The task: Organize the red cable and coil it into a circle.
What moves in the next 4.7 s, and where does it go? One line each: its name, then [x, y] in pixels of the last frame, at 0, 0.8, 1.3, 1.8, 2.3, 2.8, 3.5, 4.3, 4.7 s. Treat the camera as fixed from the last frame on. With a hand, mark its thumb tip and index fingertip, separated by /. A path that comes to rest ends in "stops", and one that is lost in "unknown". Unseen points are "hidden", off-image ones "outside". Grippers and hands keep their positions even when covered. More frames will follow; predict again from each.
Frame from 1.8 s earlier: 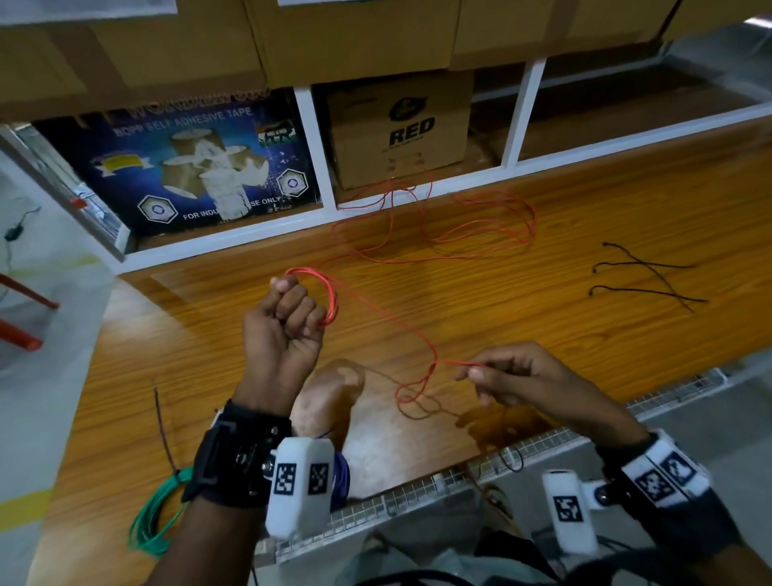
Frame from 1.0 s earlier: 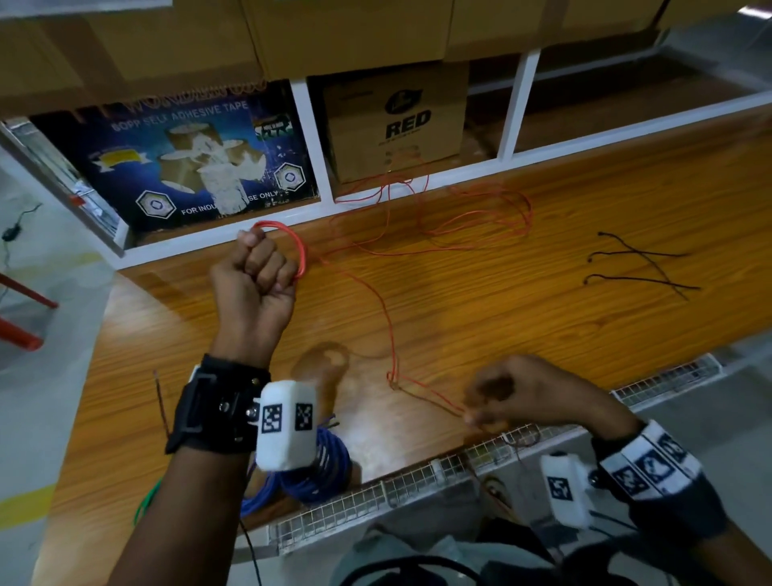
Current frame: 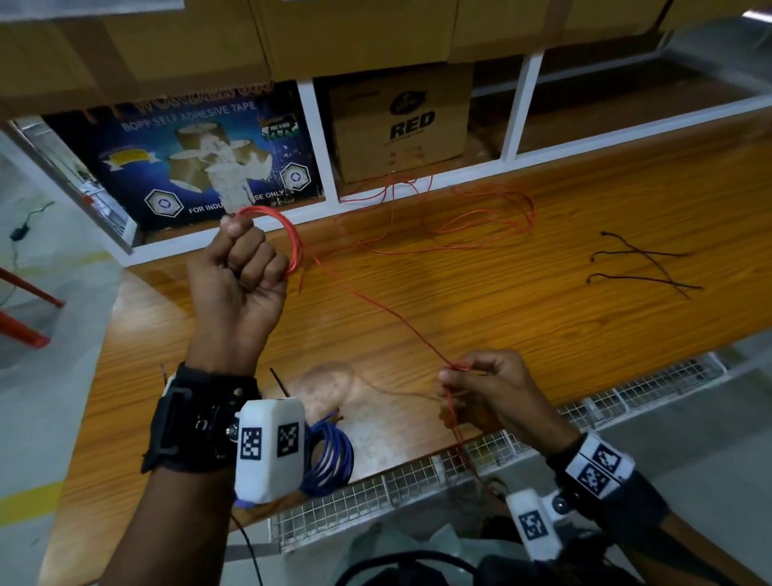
red cable coil: [287, 233] [434, 414] [426, 362] [435, 374] [411, 382] [402, 361] [351, 312] [359, 294] [323, 284]
left hand: [251, 224]/[240, 238] [442, 392]/[418, 422] [418, 314]/[409, 378] [415, 338]/[400, 365] [409, 338]/[387, 366] [413, 321]/[392, 356] [343, 280]/[337, 304] [322, 265]/[321, 283] [286, 265]/[303, 278]
right hand: [446, 379]/[447, 378] [467, 320]/[477, 328] [458, 340]/[470, 351] [456, 327]/[465, 329] [454, 365]/[446, 361] [444, 353]/[443, 356] [539, 369]/[519, 337] [454, 284]/[444, 288] [429, 362]/[420, 352]

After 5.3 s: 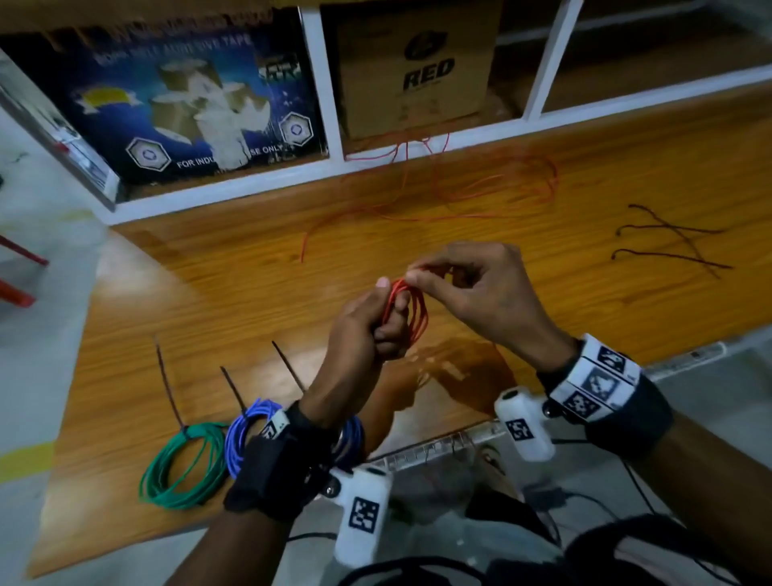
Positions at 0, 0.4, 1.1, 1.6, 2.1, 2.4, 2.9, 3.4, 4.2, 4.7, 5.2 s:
red cable coil: [413, 309] [401, 298] [397, 272] [426, 276] [462, 318] [442, 286] [412, 262] [369, 231] [444, 284] [456, 286] [393, 254]
left hand: [381, 281]/[405, 311] [364, 273]/[378, 298] [365, 252]/[389, 274] [407, 259]/[424, 293] [441, 279]/[448, 317] [409, 258]/[416, 283] [376, 242]/[379, 257] [337, 216]/[354, 232] [422, 247]/[435, 285] [423, 248]/[440, 287] [351, 229]/[354, 251]
right hand: [415, 272]/[411, 267] [434, 287]/[423, 300] [437, 346]/[425, 333] [428, 299]/[436, 274] [468, 246]/[496, 271] [446, 307]/[441, 290] [469, 278]/[456, 264] [454, 326]/[444, 314] [455, 252]/[441, 247] [461, 249]/[448, 281] [484, 271]/[466, 272]

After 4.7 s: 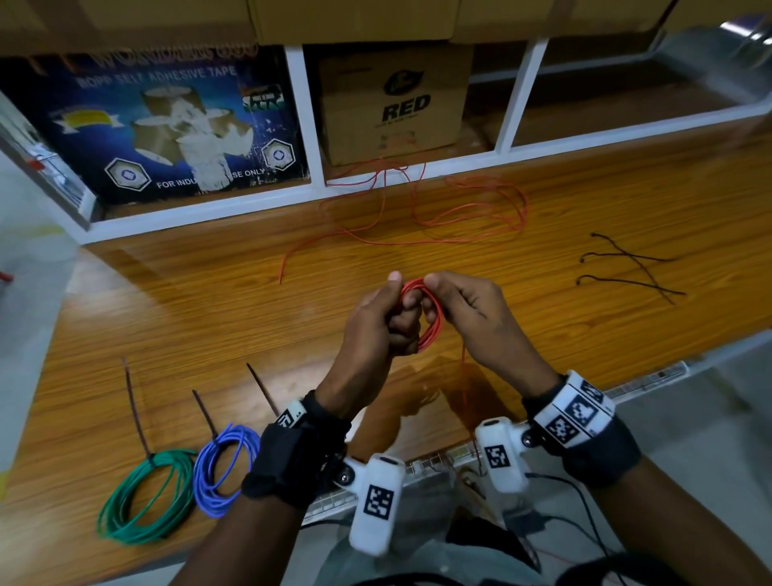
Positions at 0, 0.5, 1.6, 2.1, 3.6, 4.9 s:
red cable coil: [427, 312] [367, 281] [414, 312] [409, 318] [381, 298] [352, 277]
left hand: [396, 275]/[412, 313] [328, 256]/[329, 277] [382, 278]/[397, 318] [374, 281]/[393, 318] [356, 281]/[384, 320] [304, 257]/[319, 274]
right hand: [432, 277]/[420, 307] [454, 297]/[438, 298] [419, 279]/[404, 272] [421, 278]/[415, 324] [383, 327]/[372, 317] [450, 299]/[438, 291]

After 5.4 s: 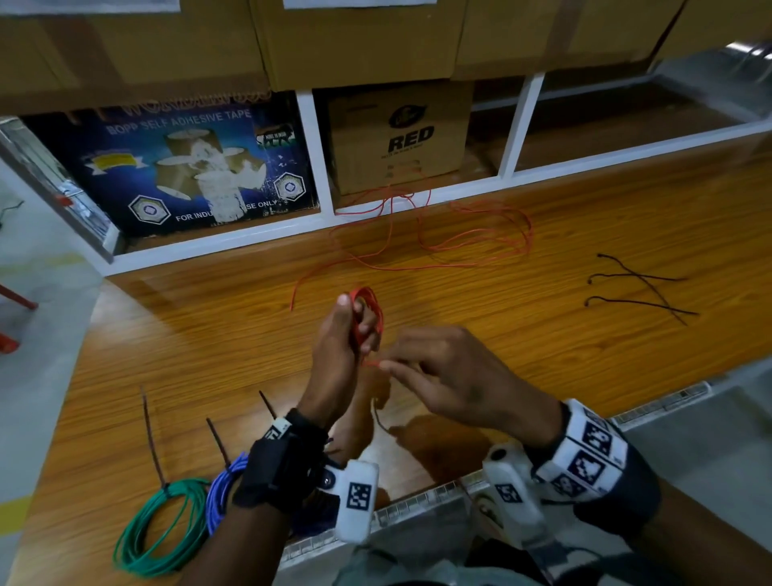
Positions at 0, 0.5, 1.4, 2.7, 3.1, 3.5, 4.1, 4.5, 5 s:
red cable coil: [370, 314] [404, 344] [335, 314] [377, 338] [391, 370] [380, 347] [372, 334] [396, 346] [418, 370]
left hand: [343, 297]/[367, 318] [369, 319]/[383, 348] [294, 302]/[303, 319] [360, 326]/[388, 365] [372, 330]/[386, 377] [341, 320]/[345, 348] [337, 313]/[356, 336] [372, 326]/[382, 360] [399, 334]/[429, 352]
right hand: [386, 362]/[378, 358] [401, 302]/[411, 343] [451, 327]/[434, 318] [376, 375]/[380, 372] [388, 350]/[402, 335] [415, 328]/[406, 344] [398, 401]/[395, 394] [380, 415]/[378, 402] [392, 378]/[395, 367]

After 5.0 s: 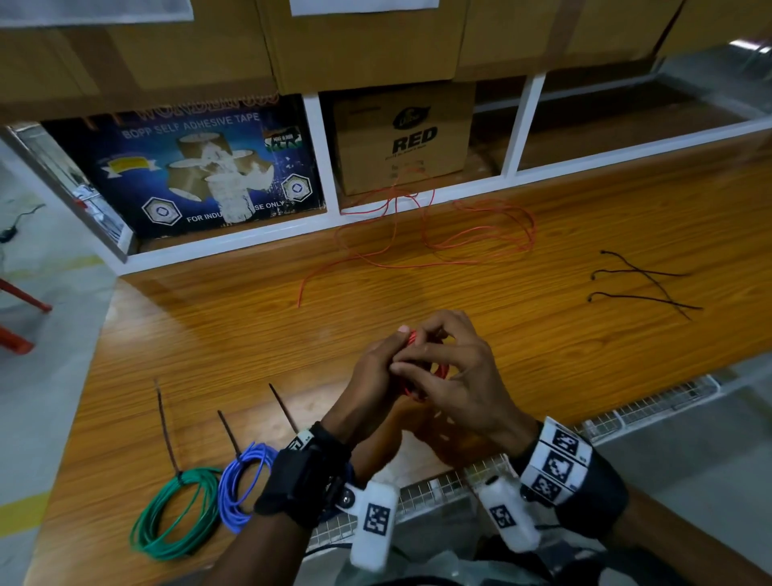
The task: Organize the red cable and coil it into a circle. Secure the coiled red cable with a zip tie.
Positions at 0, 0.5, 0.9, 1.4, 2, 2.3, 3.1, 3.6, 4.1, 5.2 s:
red cable coil: [422, 360] [403, 340] [413, 344] [420, 352] [446, 344] [469, 339] [500, 319] [497, 288] [509, 277] [537, 281]
black zip tie: [638, 272] [638, 272] [638, 272] [638, 272] [638, 272] [638, 272] [638, 272] [638, 272] [638, 272] [600, 272]
left hand: [404, 326]/[433, 344] [371, 311]/[382, 339] [397, 319]/[425, 350] [399, 319]/[430, 325] [426, 314]/[450, 347] [452, 310]/[472, 342] [486, 285]/[523, 311] [486, 247]/[504, 280] [505, 230]/[512, 262] [516, 253]/[525, 274]
right hand: [398, 367]/[400, 357] [411, 383]/[415, 379] [418, 333]/[418, 339] [412, 318]/[417, 324] [458, 309]/[464, 317] [481, 310]/[470, 294] [507, 292]/[483, 290] [504, 261]/[488, 256] [512, 241]/[495, 230] [606, 273]/[603, 265]

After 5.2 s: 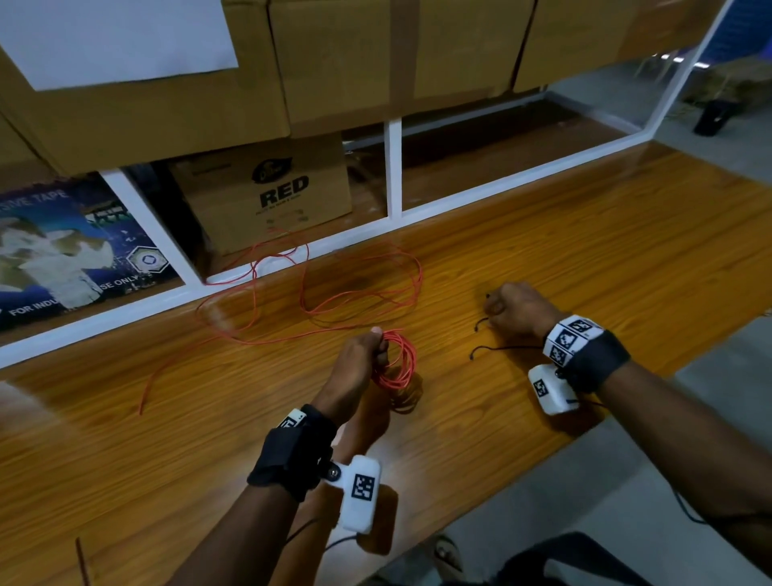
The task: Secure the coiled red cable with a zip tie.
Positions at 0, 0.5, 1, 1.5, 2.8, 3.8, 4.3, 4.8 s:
red cable coil: [396, 359] [394, 350] [359, 348] [317, 351] [298, 416] [312, 426] [305, 420] [299, 417]
black zip tie: [485, 319] [464, 290] [395, 359] [324, 369] [282, 388] [299, 355] [319, 344] [310, 357]
left hand: [374, 327]/[380, 354] [369, 321]/[374, 346] [333, 315]/[347, 349] [293, 340]/[313, 363] [282, 375]/[288, 384] [303, 383]/[311, 395] [295, 379]/[291, 393] [288, 379]/[283, 392]
right hand: [489, 322]/[487, 311] [466, 293]/[463, 295] [363, 340]/[376, 356] [320, 357]/[312, 352] [309, 393]/[288, 396] [304, 366]/[298, 351] [311, 352]/[336, 260] [329, 346]/[323, 334]

